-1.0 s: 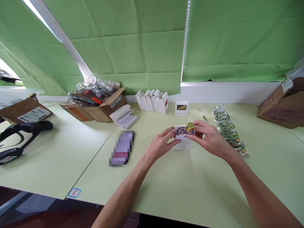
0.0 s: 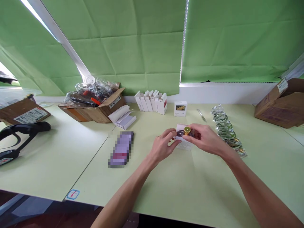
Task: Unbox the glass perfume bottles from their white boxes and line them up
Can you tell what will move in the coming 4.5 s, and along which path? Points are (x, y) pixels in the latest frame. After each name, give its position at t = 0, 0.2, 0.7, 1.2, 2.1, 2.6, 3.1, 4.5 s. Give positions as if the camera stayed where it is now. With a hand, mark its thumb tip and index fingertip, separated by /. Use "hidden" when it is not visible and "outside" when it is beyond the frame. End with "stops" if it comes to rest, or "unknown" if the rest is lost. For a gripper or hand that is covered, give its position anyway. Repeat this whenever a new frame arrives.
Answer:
left hand: (179, 140)/(177, 137) (179, 140)/(178, 137) (178, 139)/(178, 139) (178, 139)/(179, 138) (177, 139)/(178, 139) (180, 140)/(176, 129) (181, 140)/(182, 135) (181, 140)/(185, 135)
right hand: (183, 136)/(186, 137) (184, 135)/(184, 133) (183, 135)/(190, 139) (183, 137)/(185, 139) (185, 138)/(181, 143) (196, 137)/(192, 135) (193, 142)/(190, 138) (193, 139)/(188, 135)

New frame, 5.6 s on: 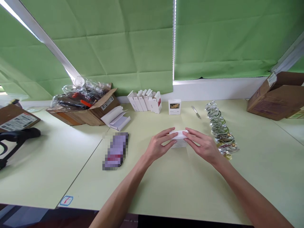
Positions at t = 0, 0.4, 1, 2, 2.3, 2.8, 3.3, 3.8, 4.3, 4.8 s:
white perfume box with pink flower picture: (179, 139) (179, 139) (179, 138) (181, 133) (181, 131) (186, 114) (187, 108) (187, 106) (185, 105) (184, 104)
left hand: (175, 141)/(179, 135) (174, 141)/(179, 137) (176, 144)/(175, 133) (178, 143)/(179, 136) (179, 142)/(179, 135) (176, 142)/(176, 138) (175, 143)/(176, 139) (175, 121)/(167, 114) (174, 111)/(170, 106) (173, 110)/(170, 105)
right hand: (187, 140)/(182, 134) (187, 139)/(182, 136) (187, 138)/(185, 132) (180, 143)/(185, 133) (177, 141)/(186, 129) (181, 122)/(191, 116) (182, 115)/(192, 110) (182, 113)/(191, 109) (184, 111)/(190, 108) (183, 109)/(189, 107)

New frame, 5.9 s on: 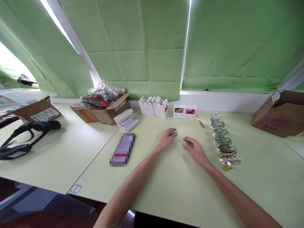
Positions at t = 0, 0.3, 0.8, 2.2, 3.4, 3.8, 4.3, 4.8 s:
round pink glass perfume bottle: hidden hidden (229, 158) (196, 150) (192, 149) stops
left hand: (177, 133)/(176, 131) (177, 133)/(177, 132) (179, 134)/(179, 134) (199, 156)/(197, 148) (192, 153)/(192, 149) stops
right hand: (183, 143)/(182, 139) (196, 143)/(193, 143) (238, 157)/(239, 152) (215, 152)/(210, 149) (219, 144)/(217, 143) (196, 144)/(192, 145) stops

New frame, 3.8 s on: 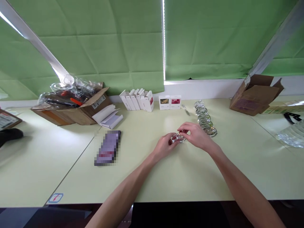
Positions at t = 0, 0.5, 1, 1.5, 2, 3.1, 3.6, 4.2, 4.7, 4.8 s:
right hand: (180, 132)/(177, 133) (180, 132)/(176, 134) (180, 133)/(177, 134) (177, 132)/(180, 135) (176, 133)/(181, 134) (179, 134)/(180, 137) (178, 134)/(179, 136) (177, 133)/(183, 136) (179, 132)/(178, 134) (179, 132)/(177, 135)

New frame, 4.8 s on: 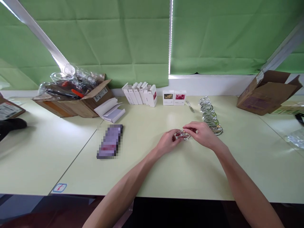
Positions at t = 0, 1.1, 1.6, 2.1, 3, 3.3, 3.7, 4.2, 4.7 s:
round pink glass perfume bottle: (181, 136) (181, 135) (181, 135) (182, 135) (181, 136) (181, 135) (185, 127) (188, 123) (190, 123)
gold perfume bottle cap: hidden hidden hidden (201, 130) (185, 130) (185, 130) (189, 121) (192, 116) (192, 117)
left hand: (182, 138)/(183, 135) (182, 138)/(183, 135) (183, 138)/(182, 134) (183, 138)/(183, 135) (183, 138)/(184, 135) (182, 138)/(183, 137) (179, 135)/(178, 129) (176, 132)/(177, 129) (139, 116)/(138, 114)
right hand: (184, 129)/(182, 132) (184, 129)/(184, 137) (209, 135)/(212, 139) (201, 132)/(199, 131) (184, 132)/(183, 130) (184, 136)/(183, 131) (189, 127)/(188, 126) (191, 123)/(194, 113) (183, 137)/(179, 135)

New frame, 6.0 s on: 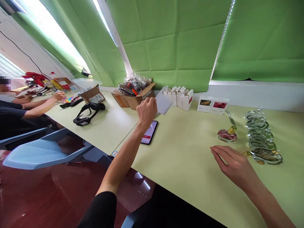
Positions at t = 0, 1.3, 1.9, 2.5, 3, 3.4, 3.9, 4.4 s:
folded white cardboard insert: (163, 103) (197, 142) (197, 142) (197, 142) (197, 142) (197, 142) (206, 138) (213, 139)
open white perfume box: (188, 101) (191, 100) (223, 127) (194, 116) (183, 123) stops
left hand: (155, 101)/(156, 103) (191, 103)/(191, 102) (232, 142)/(231, 141) (190, 123)/(185, 116) (182, 128)/(179, 122) (181, 135)/(172, 140) (200, 147)/(197, 138) (204, 143)/(204, 140)
right hand: (214, 152)/(210, 151) (214, 152)/(210, 153) (219, 144)/(221, 137) (209, 146)/(208, 135) (202, 152)/(194, 147) (204, 149)/(198, 142) (208, 146)/(207, 139) (211, 143)/(211, 144)

